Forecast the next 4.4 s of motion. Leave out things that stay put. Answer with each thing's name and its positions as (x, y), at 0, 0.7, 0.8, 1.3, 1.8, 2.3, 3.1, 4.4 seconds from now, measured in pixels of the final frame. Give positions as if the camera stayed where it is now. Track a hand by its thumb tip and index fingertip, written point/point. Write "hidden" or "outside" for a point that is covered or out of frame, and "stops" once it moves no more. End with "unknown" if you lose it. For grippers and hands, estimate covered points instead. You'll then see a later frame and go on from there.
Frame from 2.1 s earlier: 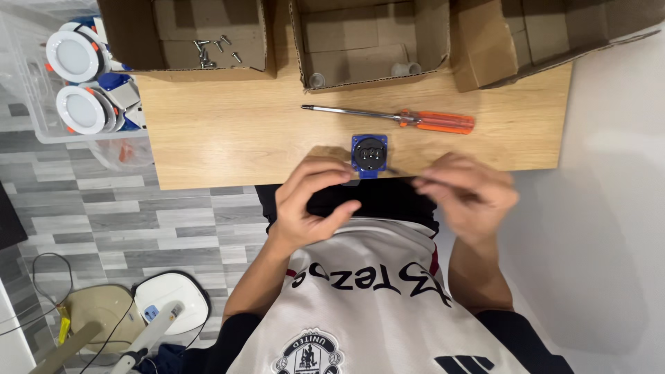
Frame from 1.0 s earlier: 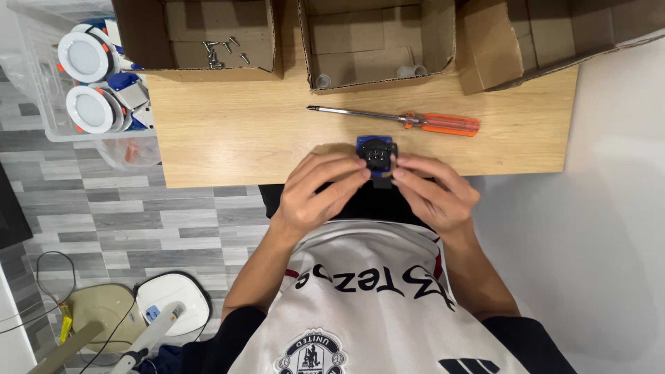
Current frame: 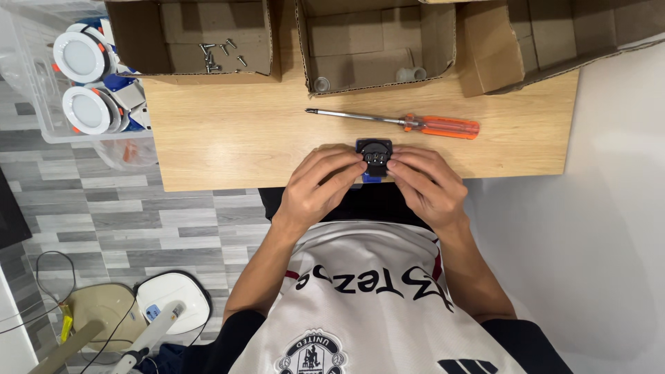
blue socket with flip lid: (374, 158) (374, 158) (374, 158) (374, 158) (374, 158) (370, 168) (346, 171) (315, 172)
black rubber gasket: (375, 156) (374, 161) (374, 162) (375, 164) (373, 167) (370, 171) (347, 173) (316, 173)
left hand: (362, 164)/(368, 164) (362, 173)/(366, 172) (359, 173)/(365, 175) (358, 179)/(364, 178) (383, 194)/(370, 152) (375, 184)/(366, 150) (361, 190)/(338, 147) (343, 192)/(312, 140)
right hand: (388, 162)/(385, 162) (385, 166)/(382, 169) (386, 167)/(382, 173) (393, 170)/(383, 177) (402, 163)/(399, 145) (390, 156)/(385, 145) (460, 69)/(467, 51) (517, 42)/outside

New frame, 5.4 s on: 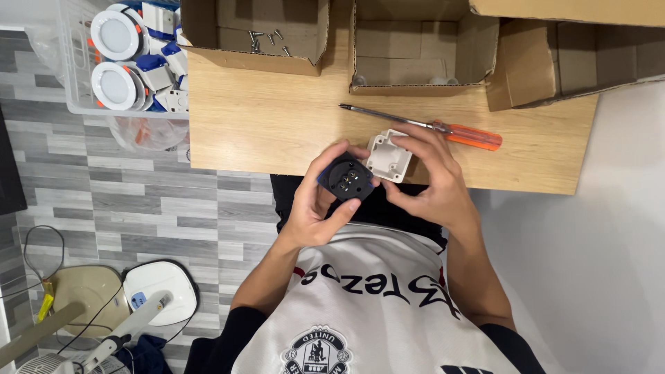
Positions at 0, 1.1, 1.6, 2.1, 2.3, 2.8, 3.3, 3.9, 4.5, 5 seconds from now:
blue socket with flip lid: (346, 179) (380, 211) (387, 180) (395, 154) stops
white plastic socket base: (390, 157) (396, 145) (396, 145) (392, 153) stops
left hand: (361, 201)/(347, 142) (385, 252)/(388, 191) (399, 215)/(393, 175) (404, 181)/(397, 155) (403, 177)/(397, 154) (403, 181)/(396, 155) (404, 175)/(395, 156) (402, 178)/(399, 147) stops
right hand: (383, 176)/(393, 138) (401, 213)/(399, 217) (399, 190)/(420, 153) (381, 184)/(415, 127) (382, 180)/(414, 126) (382, 180)/(413, 128) (384, 173)/(407, 131) (389, 177)/(410, 136) (398, 100)/(391, 66) (376, 52)/(400, 75)

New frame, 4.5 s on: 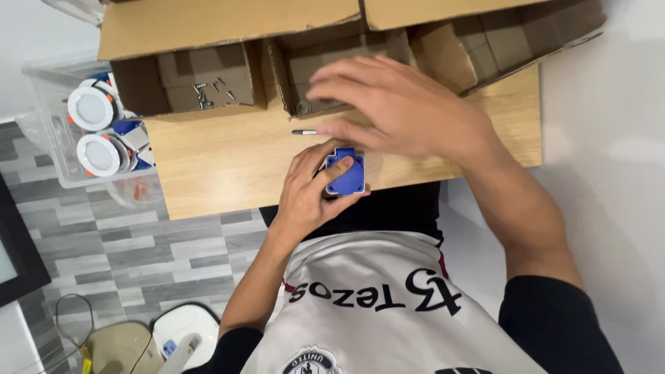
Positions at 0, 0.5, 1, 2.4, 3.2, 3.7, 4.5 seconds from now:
blue socket with flip lid: (345, 172) (345, 170) (345, 170) (338, 170) (322, 177) (331, 189) (335, 200)
white plastic socket base: (345, 175) (343, 173) (343, 173) (334, 171) (328, 169) (336, 173) (339, 181)
small white cable gland nut: hidden hidden hidden (337, 74) (367, 169) (362, 178) (367, 186)
left hand: (367, 194)/(348, 160) (367, 193)/(351, 158) (368, 191)/(351, 155) (343, 190)/(343, 156) (335, 194)/(316, 166) (335, 199)/(325, 181) (338, 208)/(330, 193)
right hand: (323, 128)/(314, 96) (301, 85)/(332, 98) (349, 91)/(332, 83) (343, 75)/(329, 83) (367, 175)/(366, 162) (362, 180)/(358, 172) (366, 190)/(365, 183)

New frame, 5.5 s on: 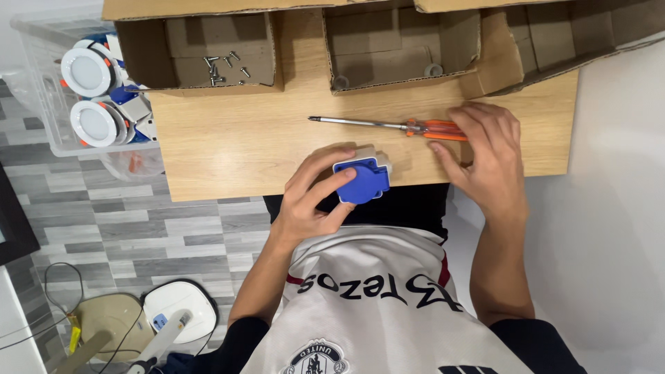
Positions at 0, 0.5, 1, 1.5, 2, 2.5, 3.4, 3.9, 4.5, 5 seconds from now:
blue socket with flip lid: (362, 182) (360, 179) (354, 168) (349, 156) (352, 164) (355, 169) (355, 169) (355, 168) (362, 167) (363, 166)
white plastic socket base: (365, 168) (357, 168) (345, 154) (335, 148) (342, 165) (346, 170) (346, 170) (351, 169) (358, 167) (358, 167)
orange-handled screwdriver: (405, 128) (431, 147) (343, 77) (265, 38) (382, 77) (471, 164) (474, 162) (512, 136) (431, 148) (414, 154)
small silver screw: (234, 55) (234, 55) (234, 55) (235, 54) (262, 66) (329, 161) (342, 176) (379, 146) stops
left hand: (363, 189)/(359, 172) (359, 191)/(352, 170) (355, 183)/(345, 159) (344, 169)/(344, 145) (361, 195)/(335, 150) (325, 190)/(310, 160) (335, 187)/(332, 184) (368, 193)/(351, 162) (368, 192)/(360, 159) (367, 190)/(361, 158)
right hand: (430, 138)/(448, 113) (473, 173)/(506, 157) (454, 113)/(459, 98) (317, 61)/(336, 46) (477, 98)/(504, 65) (583, 174)/(591, 151) (582, 161)/(607, 127) outside/(597, 109) (526, 160)/(560, 74) (416, 167)/(455, 136)

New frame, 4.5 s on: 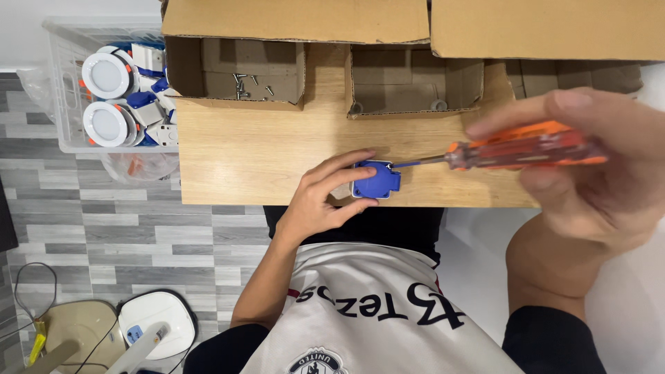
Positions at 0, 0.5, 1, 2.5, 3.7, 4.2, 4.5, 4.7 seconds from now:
orange-handled screwdriver: (455, 157) (436, 164) (440, 165) (437, 176) (428, 175) (428, 172) (429, 170) (434, 180)
right hand: (532, 175)/(566, 103) (435, 177)/(472, 152) (439, 203)/(472, 124) (417, 205)/(481, 162) (488, 195)/(446, 166) (406, 187)/(461, 157) (436, 212)/(457, 157) (490, 189)/(451, 180)

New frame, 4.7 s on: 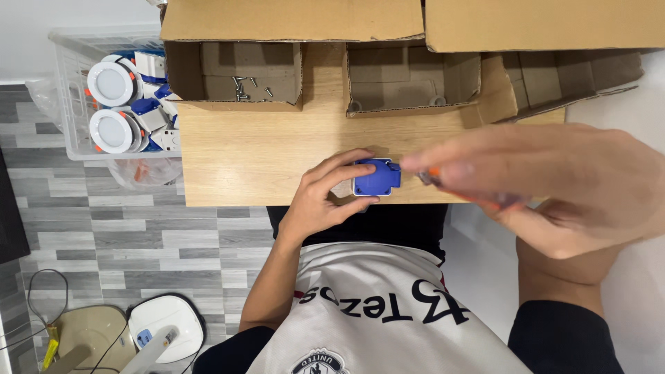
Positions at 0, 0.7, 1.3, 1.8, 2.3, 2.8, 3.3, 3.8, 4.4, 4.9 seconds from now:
orange-handled screwdriver: (428, 175) (424, 169) (438, 185) (445, 195) (451, 204) (413, 164) (420, 150) (481, 202) (308, 67) (323, 77)
right hand: (485, 182)/(443, 173) (467, 185)/(439, 154) (425, 206)/(423, 165) (420, 168)/(415, 164) (472, 174)/(426, 191) (378, 186)/(406, 136) (403, 167)/(443, 123) (565, 184)/(576, 235) (357, 80)/(377, 58) (368, 93)/(390, 88)

